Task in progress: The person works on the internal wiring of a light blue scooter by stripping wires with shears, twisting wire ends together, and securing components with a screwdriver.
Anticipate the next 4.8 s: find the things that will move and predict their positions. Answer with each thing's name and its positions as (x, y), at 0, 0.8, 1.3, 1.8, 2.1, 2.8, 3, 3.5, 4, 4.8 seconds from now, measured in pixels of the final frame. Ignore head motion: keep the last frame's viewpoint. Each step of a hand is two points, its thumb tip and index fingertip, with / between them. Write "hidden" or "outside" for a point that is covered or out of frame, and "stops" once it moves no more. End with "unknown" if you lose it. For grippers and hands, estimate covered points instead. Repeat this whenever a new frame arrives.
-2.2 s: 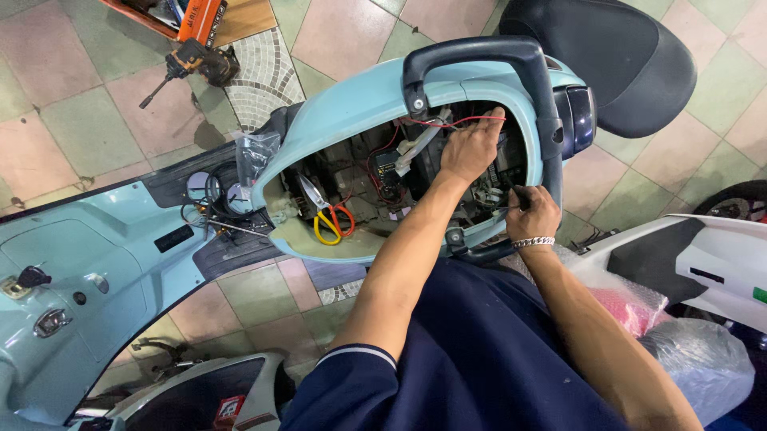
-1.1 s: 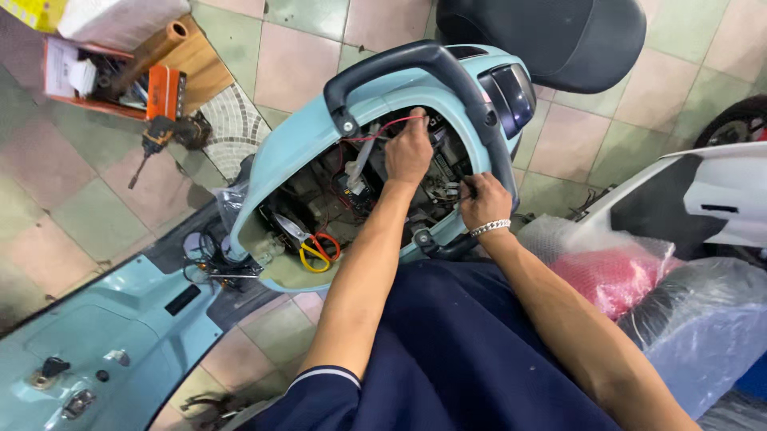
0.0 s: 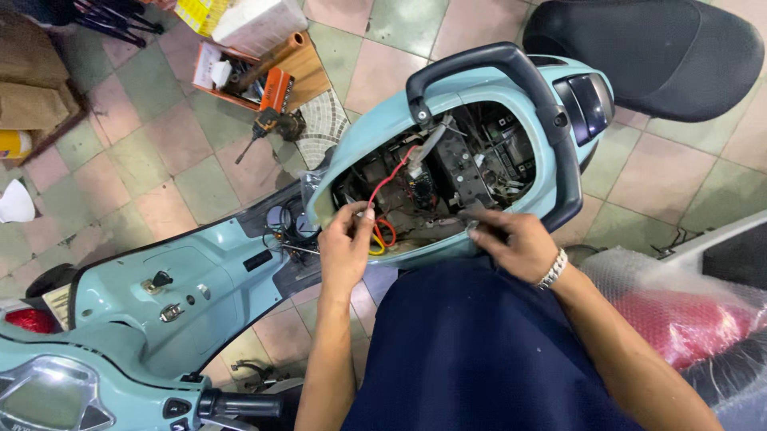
red test probe with red lead: (375, 193) (325, 214) (411, 202) (486, 228) (537, 219) (539, 187) (542, 186) (534, 185) (531, 180) (526, 173)
black test probe: (476, 224) hidden hidden (308, 218) (296, 202) (482, 120) (485, 119) (495, 117) (498, 121) hidden
left hand: (369, 215)/(367, 211) (332, 233)/(324, 226) (388, 224)/(394, 213) (317, 233)/(310, 215) (306, 194)/(298, 184) (494, 120)/(493, 110) stops
right hand: (470, 234)/(466, 210) (406, 257)/(395, 216) (429, 208)/(423, 195) (495, 242)/(509, 237) (551, 238)/(541, 263) (554, 195)/(549, 188) (553, 193)/(551, 188) (542, 189)/(540, 187) (531, 186)/(542, 192) (527, 180)/(533, 181)

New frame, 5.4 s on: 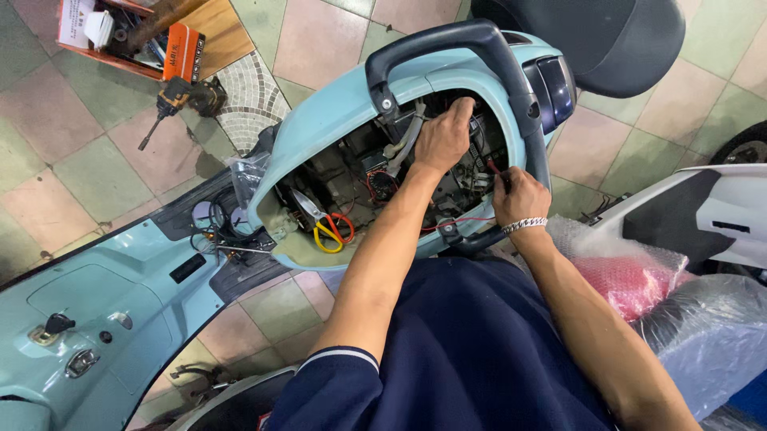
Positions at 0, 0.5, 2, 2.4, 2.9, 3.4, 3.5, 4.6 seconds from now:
left hand: (463, 115)/(466, 100) (461, 116)/(465, 99) (464, 117)/(468, 99) (465, 118)/(467, 100) (466, 122)/(470, 105) (470, 134)/(474, 121) (471, 136)/(474, 121) (465, 128)/(471, 111)

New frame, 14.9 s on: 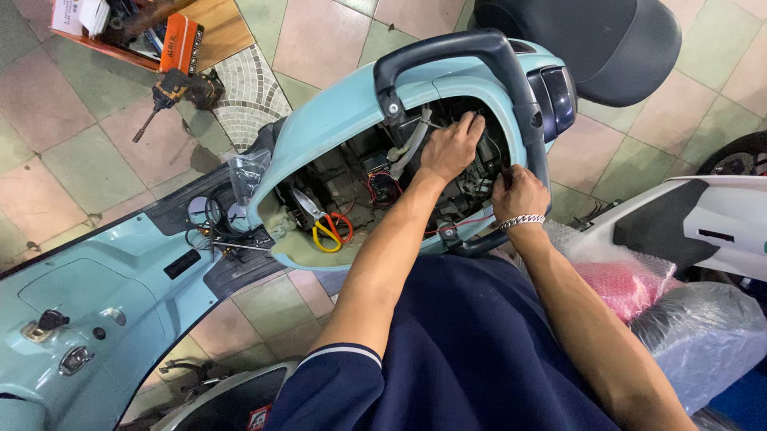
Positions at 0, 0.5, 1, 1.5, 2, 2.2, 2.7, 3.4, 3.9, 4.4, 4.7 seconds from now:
right hand: (500, 175)/(505, 174) (501, 175)/(507, 177) (502, 177)/(510, 177) (499, 186)/(507, 189) (497, 183)/(503, 184) (498, 183)/(504, 185) (498, 185)/(503, 185) (498, 184)/(505, 184) (504, 182)/(510, 186) (502, 180)/(508, 183) (500, 180)/(506, 181)

